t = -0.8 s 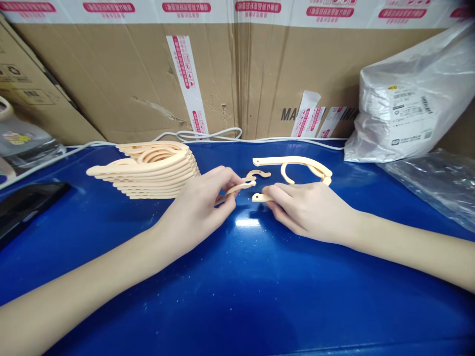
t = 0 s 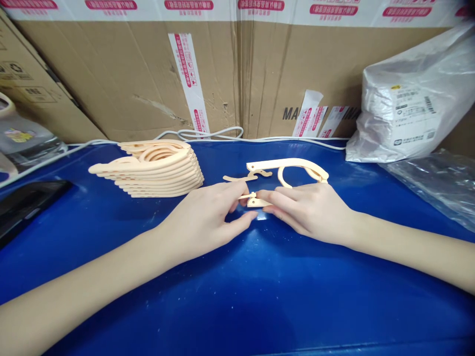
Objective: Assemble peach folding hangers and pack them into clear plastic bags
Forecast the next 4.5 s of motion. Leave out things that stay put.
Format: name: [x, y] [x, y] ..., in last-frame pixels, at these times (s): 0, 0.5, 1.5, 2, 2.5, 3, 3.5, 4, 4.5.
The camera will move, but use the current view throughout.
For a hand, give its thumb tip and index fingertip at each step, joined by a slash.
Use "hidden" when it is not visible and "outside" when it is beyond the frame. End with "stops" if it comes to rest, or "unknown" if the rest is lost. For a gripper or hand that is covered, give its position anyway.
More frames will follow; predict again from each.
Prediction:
peach folding hanger body: [297, 176] [299, 176] [296, 174] [296, 174] [298, 173] [297, 174] [296, 176] [294, 178] [290, 184]
small peach hanger clip: [245, 197] [245, 198] [244, 196] [241, 201] [242, 200] [243, 202] [244, 204] [247, 207] hidden
right hand: [267, 208]/[259, 198] [267, 209]/[265, 202] [269, 207]/[268, 202] [267, 208]/[264, 199] [267, 208]/[264, 198] [267, 210]/[264, 199] [268, 211]/[263, 203] [267, 212]/[263, 204] [265, 215]/[264, 216]

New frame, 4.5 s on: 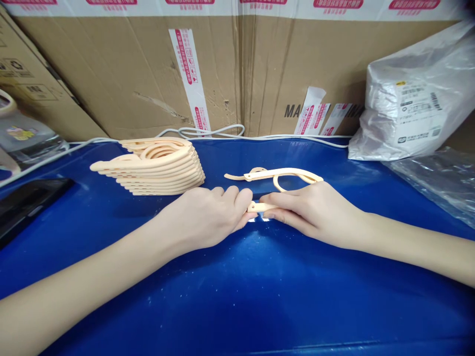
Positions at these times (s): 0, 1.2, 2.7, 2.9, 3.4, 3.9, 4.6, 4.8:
peach folding hanger body: [292, 182] [289, 181] [283, 186] [284, 186] [279, 182] stops
small peach hanger clip: hidden [242, 210] [186, 196] [241, 168] [247, 172] [252, 177] hidden hidden
left hand: [252, 210]/[230, 212] [251, 209]/[233, 217] [245, 220]/[239, 227] [249, 206]/[260, 204] [234, 193]/[244, 196] [238, 199]/[243, 204] [254, 208]/[258, 204] [250, 204]/[258, 200]
right hand: [267, 212]/[266, 213] [265, 211]/[262, 208] [286, 175]/[274, 176] [286, 171]/[276, 172] [284, 174]/[277, 175] [287, 173]/[279, 172] [282, 172]/[278, 172] [281, 175]/[277, 175]

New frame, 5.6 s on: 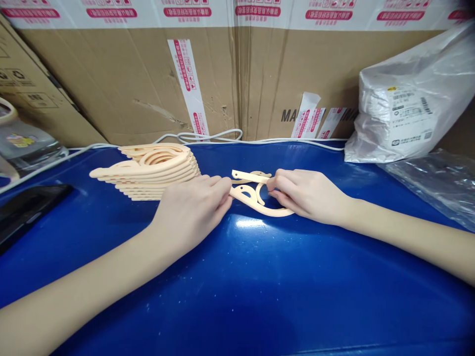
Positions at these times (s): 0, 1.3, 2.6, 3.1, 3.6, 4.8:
peach folding hanger body: [263, 195] [244, 228] [230, 210] [233, 204] [239, 201] [239, 196]
small peach hanger clip: [248, 193] [237, 202] hidden hidden hidden hidden
small peach hanger clip: [249, 179] [249, 179] [287, 183] [289, 186] [272, 185] [276, 191]
left hand: [223, 194]/[215, 207] [234, 213]/[246, 189] [226, 192]/[241, 186] [255, 218]/[248, 215] [253, 205]/[246, 211] [253, 204]/[250, 216]
right hand: [273, 192]/[272, 193] [268, 225]/[259, 222] [279, 182]/[273, 184] [285, 189]/[294, 192] [275, 190]/[268, 191] [266, 201]/[268, 207]

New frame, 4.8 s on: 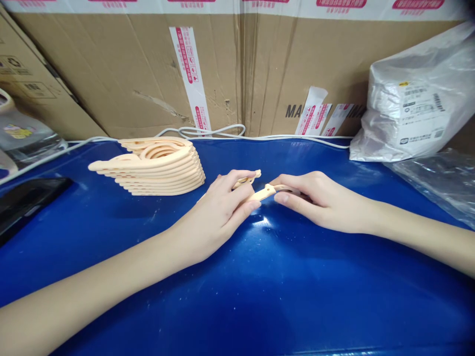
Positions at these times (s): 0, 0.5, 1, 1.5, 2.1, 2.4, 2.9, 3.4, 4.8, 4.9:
small peach hanger clip: [284, 188] [283, 190] [282, 195] [282, 194] [283, 194] [282, 195] hidden hidden [286, 206] [286, 206]
left hand: [258, 201]/[254, 213] [258, 203]/[261, 211] [258, 204]/[268, 202] [259, 206]/[263, 210] [260, 206]/[270, 201] [258, 206]/[262, 211] [259, 207]/[256, 219] [257, 208]/[261, 215] [260, 212]/[254, 222] [260, 212]/[253, 223]
right hand: [272, 198]/[273, 204] [270, 196]/[279, 207] [274, 201]/[284, 206] [273, 202]/[285, 200] [270, 200]/[286, 207] [272, 205]/[285, 204] [274, 205]/[285, 198] [274, 206]/[288, 201] [273, 210]/[284, 202] [273, 210]/[284, 202]

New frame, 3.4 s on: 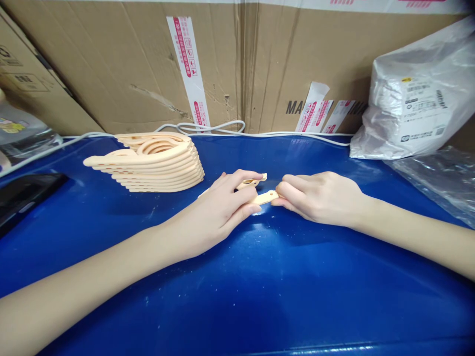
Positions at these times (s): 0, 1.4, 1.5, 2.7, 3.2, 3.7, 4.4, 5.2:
peach folding hanger body: [247, 193] [246, 195] [246, 195] [234, 208] [234, 209] [224, 222] [229, 216] [238, 212]
small peach hanger clip: hidden hidden hidden [244, 179] [235, 173] [229, 170] [237, 176] [243, 191]
small peach hanger clip: hidden [287, 203] [287, 203] [285, 235] [275, 202] [247, 261] [250, 242] [260, 204]
left hand: [257, 204]/[261, 212] [260, 209]/[254, 219] [260, 209]/[253, 220] [236, 200]/[253, 184] [239, 193]/[249, 173] [238, 187]/[242, 165] [239, 194]/[248, 168] [218, 189]/[245, 187]
right hand: [275, 203]/[288, 197] [273, 207]/[285, 199] [273, 207]/[285, 199] [286, 235]/[282, 234] [275, 218]/[266, 216] [283, 254]/[256, 238] [267, 303]/[261, 258] [277, 208]/[272, 203]

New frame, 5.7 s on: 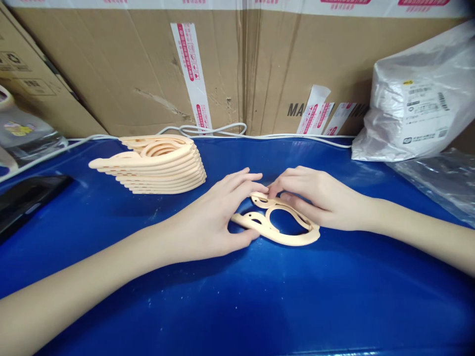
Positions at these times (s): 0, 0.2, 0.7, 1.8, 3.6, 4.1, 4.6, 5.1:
peach folding hanger body: [281, 220] [281, 218] [265, 190] [270, 192] [145, 136] [145, 136] [146, 139] [150, 138]
small peach hanger clip: [263, 202] [261, 203] [248, 178] [250, 181] hidden hidden hidden hidden
small peach hanger clip: [255, 218] [254, 219] [246, 195] [247, 201] hidden hidden hidden hidden
left hand: [254, 228]/[270, 194] [262, 240]/[268, 188] [253, 204]/[257, 172] [256, 215]/[256, 182] [140, 142]/[145, 115] [146, 141]/[151, 117] unknown
right hand: [284, 197]/[271, 203] [281, 193]/[273, 191] [278, 177]/[283, 185] [281, 182]/[297, 194] [283, 170]/[278, 182] stops

